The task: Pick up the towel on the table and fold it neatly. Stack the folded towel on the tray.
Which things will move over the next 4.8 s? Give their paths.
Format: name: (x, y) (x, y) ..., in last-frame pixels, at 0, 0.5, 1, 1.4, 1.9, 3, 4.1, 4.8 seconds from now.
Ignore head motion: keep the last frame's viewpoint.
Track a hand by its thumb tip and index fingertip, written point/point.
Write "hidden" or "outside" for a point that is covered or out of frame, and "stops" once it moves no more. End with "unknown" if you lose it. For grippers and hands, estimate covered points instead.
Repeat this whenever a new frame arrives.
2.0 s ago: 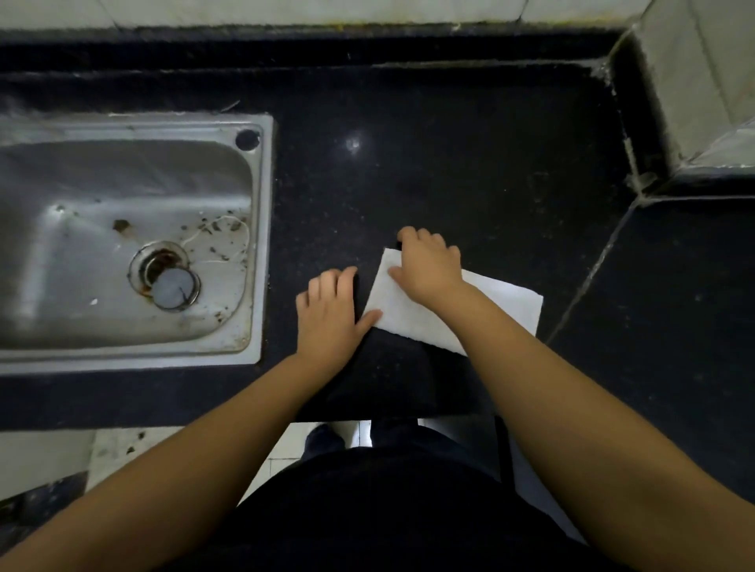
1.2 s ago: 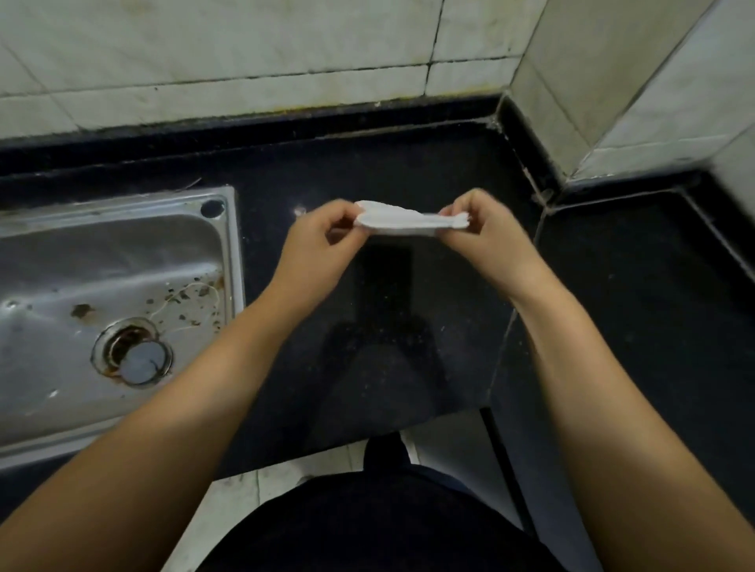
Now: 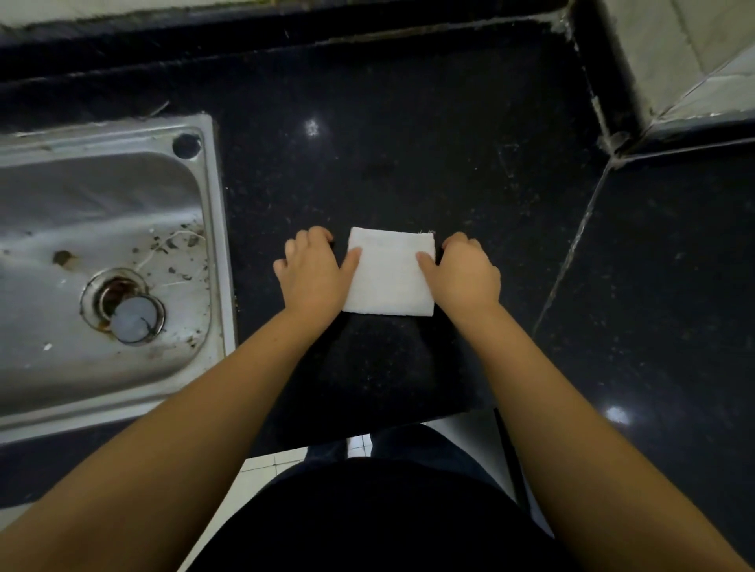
white towel: (389, 272) (399, 258) (397, 429) outside outside hidden hidden hidden
left hand: (352, 243)/(328, 234) (364, 239)/(355, 238) (364, 390)/(370, 383) outside outside unknown
right hand: (424, 249)/(448, 246) (428, 252)/(431, 247) (440, 437)/(438, 428) outside outside unknown

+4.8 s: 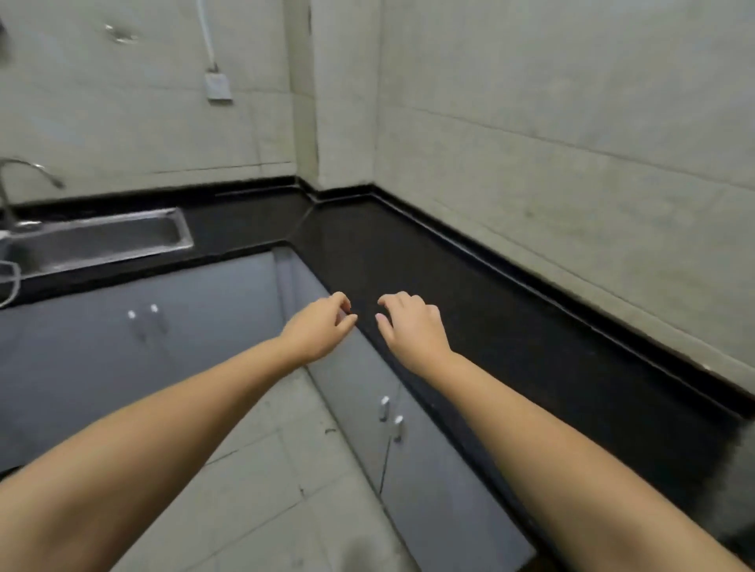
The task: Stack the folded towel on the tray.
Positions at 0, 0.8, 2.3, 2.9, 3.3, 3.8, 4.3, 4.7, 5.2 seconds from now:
white towel: hidden outside outside outside (96, 155) (223, 136) (252, 183) (254, 189) (264, 196)
left hand: (354, 313)/(348, 308) (116, 270)/(104, 270) outside outside/(2, 218) (126, 212)/(125, 213) (209, 155)/(213, 163) (239, 226)/(241, 226) (237, 220)/(237, 223) (289, 222)/(301, 225)
right hand: (378, 312)/(382, 299) (174, 260)/(176, 255) outside outside (139, 161)/(135, 160) (267, 148)/(265, 149) (294, 219)/(293, 220) (289, 217)/(290, 219) (295, 228)/(300, 232)

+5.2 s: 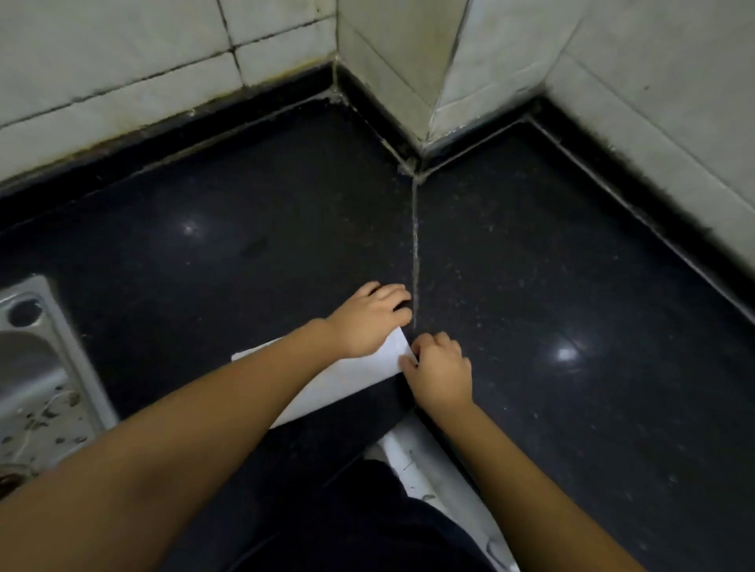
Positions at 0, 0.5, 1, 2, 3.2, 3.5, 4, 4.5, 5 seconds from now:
white towel: (342, 377) (307, 294) (332, 303) (332, 293) (551, 563) outside hidden hidden hidden
left hand: (378, 318)/(406, 314) (296, 214)/(301, 212) (310, 351)/(316, 347) (300, 286)/(276, 291) (498, 497)/(508, 493) outside unknown
right hand: (406, 353)/(415, 349) (357, 234)/(348, 223) (374, 334)/(374, 337) (350, 272)/(372, 265) (589, 544)/(584, 536) outside unknown

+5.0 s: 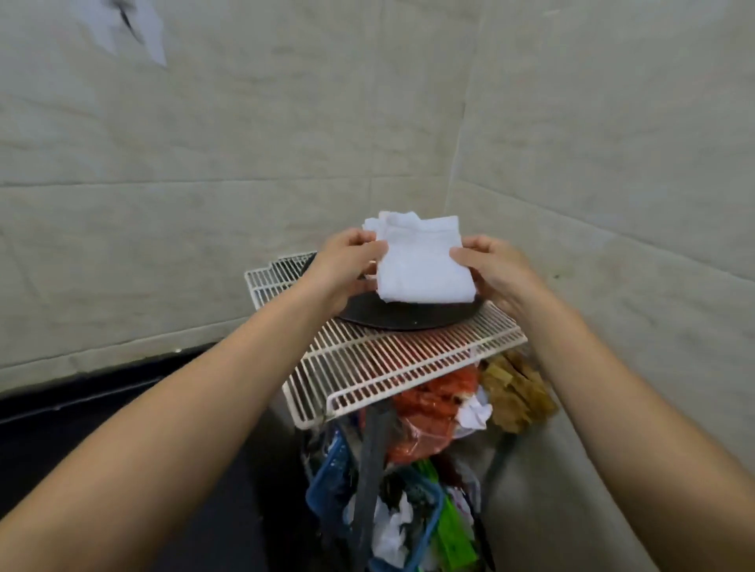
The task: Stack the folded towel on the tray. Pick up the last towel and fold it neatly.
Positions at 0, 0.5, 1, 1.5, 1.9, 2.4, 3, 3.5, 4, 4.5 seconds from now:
white towel: (422, 259) (408, 229) (409, 236) hidden hidden hidden hidden hidden hidden hidden
left hand: (387, 247)/(385, 245) (378, 229)/(371, 226) (264, 260)/(260, 266) unknown
right hand: (451, 252)/(448, 249) (420, 227)/(424, 224) (355, 207)/(351, 200) unknown

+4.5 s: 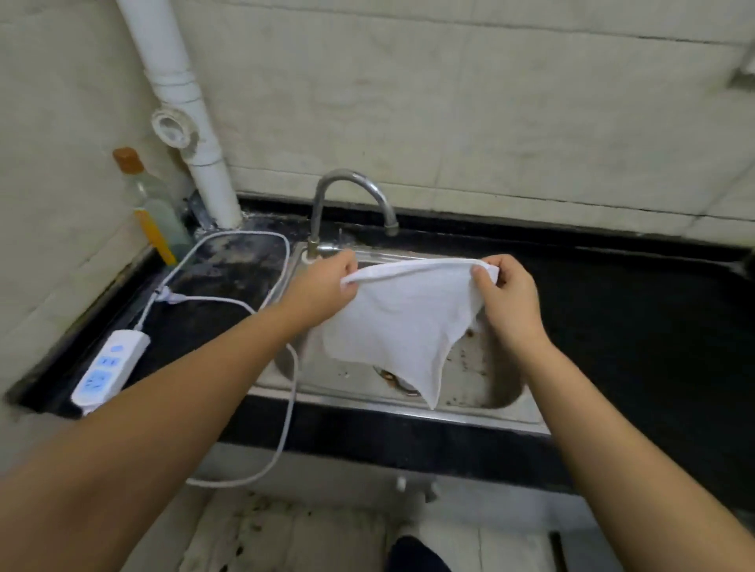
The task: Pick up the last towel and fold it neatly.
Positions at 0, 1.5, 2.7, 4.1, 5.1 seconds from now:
white towel: (407, 321) (660, 390) (708, 325) (667, 347) outside
left hand: (352, 283)/(353, 284) (609, 352)/(595, 346) (684, 342)/(699, 337) (652, 336)/(638, 328) outside
right hand: (478, 264)/(475, 269) (723, 378)/(714, 367) (739, 345)/(750, 338) (695, 347)/(690, 346) outside

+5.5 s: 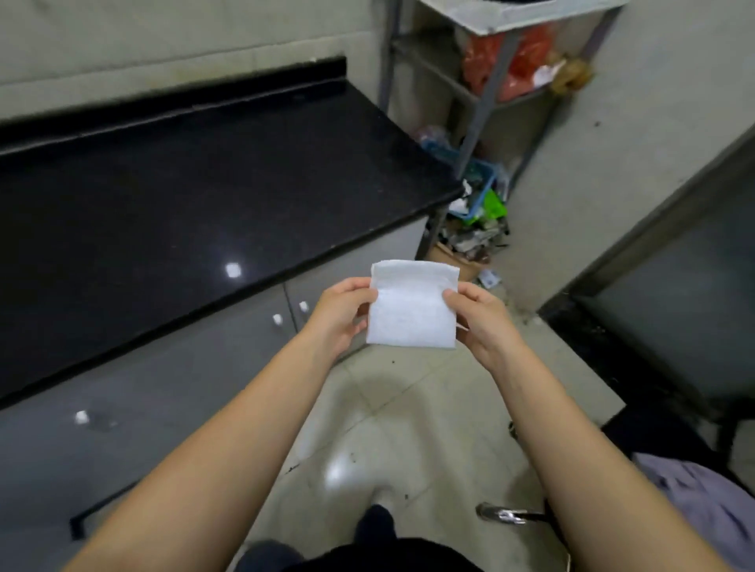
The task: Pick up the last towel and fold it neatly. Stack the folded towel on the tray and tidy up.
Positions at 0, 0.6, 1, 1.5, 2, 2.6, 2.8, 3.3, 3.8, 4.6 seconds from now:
white towel: (413, 304) (511, 110) outside outside outside outside outside outside outside outside
left hand: (374, 300)/(381, 289) (484, 88)/(487, 94) outside outside outside outside outside outside outside outside
right hand: (442, 294)/(437, 290) (535, 97)/(532, 94) outside outside outside outside outside outside outside outside

